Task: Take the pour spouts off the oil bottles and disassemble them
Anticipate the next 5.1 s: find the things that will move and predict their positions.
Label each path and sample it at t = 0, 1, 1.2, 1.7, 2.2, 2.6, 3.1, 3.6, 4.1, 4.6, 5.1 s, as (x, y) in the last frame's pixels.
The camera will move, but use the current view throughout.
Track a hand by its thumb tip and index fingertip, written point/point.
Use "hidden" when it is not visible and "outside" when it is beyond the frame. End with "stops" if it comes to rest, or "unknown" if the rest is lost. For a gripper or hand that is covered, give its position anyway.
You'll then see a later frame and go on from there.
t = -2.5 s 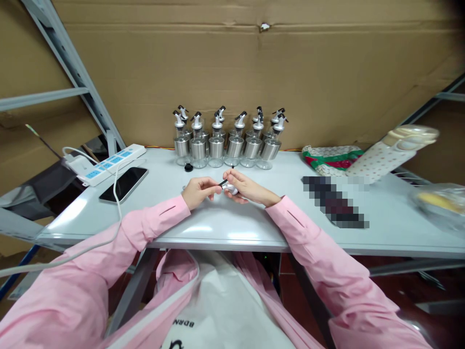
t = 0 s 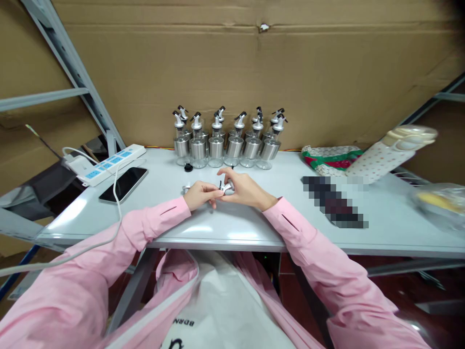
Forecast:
thin black spout lever: (221, 185) (224, 192) (224, 192) (225, 195) (226, 194) (226, 195) (226, 193) (226, 193) (225, 191) stops
left hand: (227, 194)/(221, 201) (224, 194)/(221, 199) (224, 191)/(224, 199) (224, 193)/(226, 195) (224, 193)/(224, 197) (225, 191)/(225, 200) (225, 190)/(223, 201) (223, 195)/(226, 191) (225, 193)/(224, 196) stops
right hand: (221, 197)/(217, 176) (220, 202)/(218, 190) (222, 201)/(220, 191) (221, 200)/(223, 191) (219, 201)/(221, 191) (219, 200)/(226, 196) (224, 198)/(224, 189) (221, 199)/(223, 190) (222, 200)/(223, 187) (225, 197)/(225, 194) (225, 181)/(225, 177)

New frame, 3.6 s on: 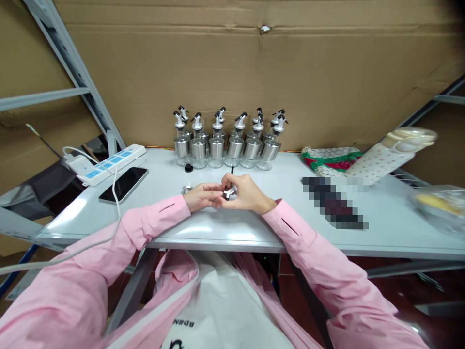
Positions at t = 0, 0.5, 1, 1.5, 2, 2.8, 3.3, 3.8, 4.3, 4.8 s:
silver pour spout with black stopper base: (231, 193) (230, 192) (233, 192) (234, 184) (257, 157) (246, 159) (244, 159) (266, 151) (253, 149) (234, 156)
thin black spout lever: (227, 194) (226, 191) (228, 193) (228, 190) (252, 151) (239, 151) (237, 153) (262, 146) (257, 137) (241, 145)
glass oil bottle with steel sleeve: hidden hidden hidden hidden hidden hidden hidden (211, 120) (227, 190) (228, 199)
left hand: (223, 195)/(226, 192) (225, 194)/(224, 197) (225, 196)/(224, 197) (224, 198)/(227, 198) (201, 133)/(199, 124) (209, 103)/(211, 107) (209, 115)/(210, 117) (201, 57)/(206, 57) (236, 171)/(230, 168) (241, 183)/(228, 152)
right hand: (221, 199)/(224, 190) (222, 200)/(224, 188) (226, 198)/(226, 195) (226, 182)/(226, 178) (249, 162)/(247, 159) (242, 166)/(238, 165) (240, 167)/(236, 166) (260, 158)/(260, 146) (250, 170)/(264, 136) (239, 181)/(233, 153)

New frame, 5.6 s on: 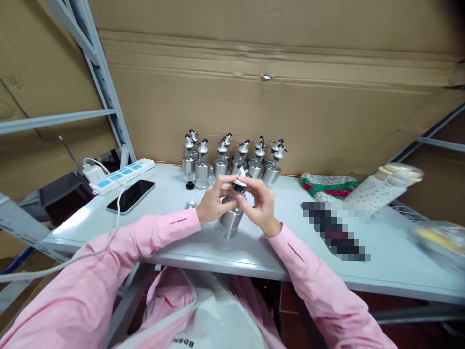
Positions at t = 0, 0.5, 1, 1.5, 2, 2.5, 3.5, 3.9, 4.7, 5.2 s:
silver pour spout with black stopper base: (240, 183) (241, 185) (240, 190) (236, 166) (221, 151) (211, 140) stops
thin black spout lever: (243, 173) (244, 174) (244, 180) (239, 154) (223, 143) (213, 135) stops
glass oil bottle with steel sleeve: (231, 218) (231, 221) (230, 225) (227, 199) (218, 176) (212, 160) stops
bare silver pour spout body: (191, 205) (191, 205) (191, 205) (191, 205) (191, 205) (191, 205) (191, 205) (196, 207) (217, 211) (226, 210)
left hand: (242, 204)/(237, 180) (241, 205)/(237, 185) (243, 208)/(234, 193) (237, 179)/(230, 166) unknown
right hand: (237, 197)/(238, 180) (239, 197)/(238, 183) (236, 208)/(243, 193) (255, 193)/(259, 179) (249, 192)/(254, 181) (250, 191)/(254, 180) (257, 186)/(255, 179) (259, 185)/(253, 180) (219, 206)/(218, 206) (224, 203)/(225, 205)

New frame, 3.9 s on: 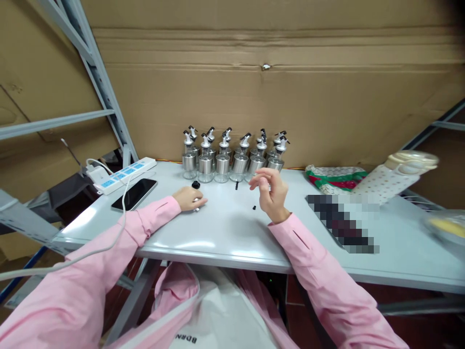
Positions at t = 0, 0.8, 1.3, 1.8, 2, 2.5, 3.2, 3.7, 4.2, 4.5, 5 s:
bare silver pour spout body: (197, 204) (217, 207) (226, 205) (230, 210) stops
tiny black spout cap: (254, 207) (254, 207) (254, 207) (254, 207) (250, 203) (235, 196) (235, 200) stops
left hand: (208, 201)/(197, 204) (230, 201)/(222, 211) (237, 213)/(229, 212) (232, 217)/(225, 220) (231, 217)/(225, 218) stops
right hand: (260, 179)/(255, 175) (221, 202)/(220, 202) (226, 198)/(228, 201) (257, 210)/(253, 208) (252, 205)/(250, 205) (237, 200)/(234, 196) (235, 201)/(236, 203) (232, 197)/(240, 206) (230, 196)/(239, 207) (231, 197)/(235, 201) (234, 196)/(229, 200)

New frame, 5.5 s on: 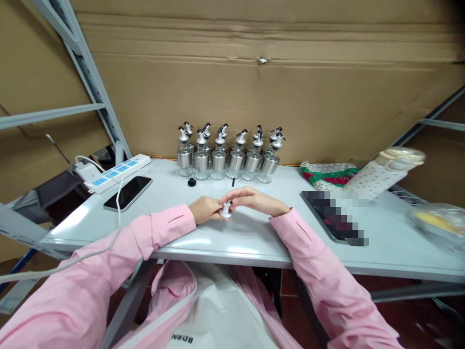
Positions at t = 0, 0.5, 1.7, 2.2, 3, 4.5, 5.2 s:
bare silver pour spout body: (226, 210) (226, 216) (229, 192) (235, 181) (237, 178) (232, 185) (227, 185)
round black stopper: (192, 182) (192, 182) (192, 182) (193, 182) (194, 182) (227, 200) (223, 199)
left hand: (228, 220)/(224, 213) (229, 225)/(228, 218) (208, 197)/(212, 192) (190, 178)/(191, 177) (193, 180)/(192, 181) (220, 205)/(221, 202) (223, 205)/(220, 198)
right hand: (231, 205)/(220, 204) (231, 209)/(223, 211) (229, 190)/(236, 189) (236, 179)/(244, 181) (238, 177)/(238, 176) (234, 185)/(240, 186) (234, 186)/(230, 179)

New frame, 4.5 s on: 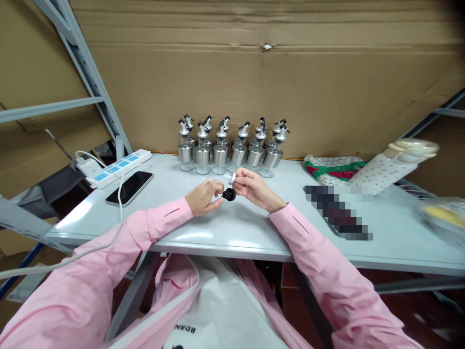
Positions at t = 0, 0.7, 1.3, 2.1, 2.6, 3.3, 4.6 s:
bare silver pour spout body: (233, 179) (229, 179) (232, 177) (228, 184) (226, 185) (225, 189) (228, 183)
round black stopper: (229, 194) (224, 193) (220, 184) (222, 184) (219, 185) (220, 189) (224, 184)
left hand: (222, 199)/(222, 196) (225, 200)/(222, 193) (217, 181)/(217, 194) (221, 188)/(222, 188) (220, 189)/(221, 188) (220, 193)/(220, 195) (222, 188)/(217, 196)
right hand: (236, 179)/(242, 180) (235, 180)/(231, 173) (238, 175)/(235, 174) (230, 184)/(228, 180) (229, 189)/(228, 183) (228, 192)/(226, 187) (226, 186)/(221, 180)

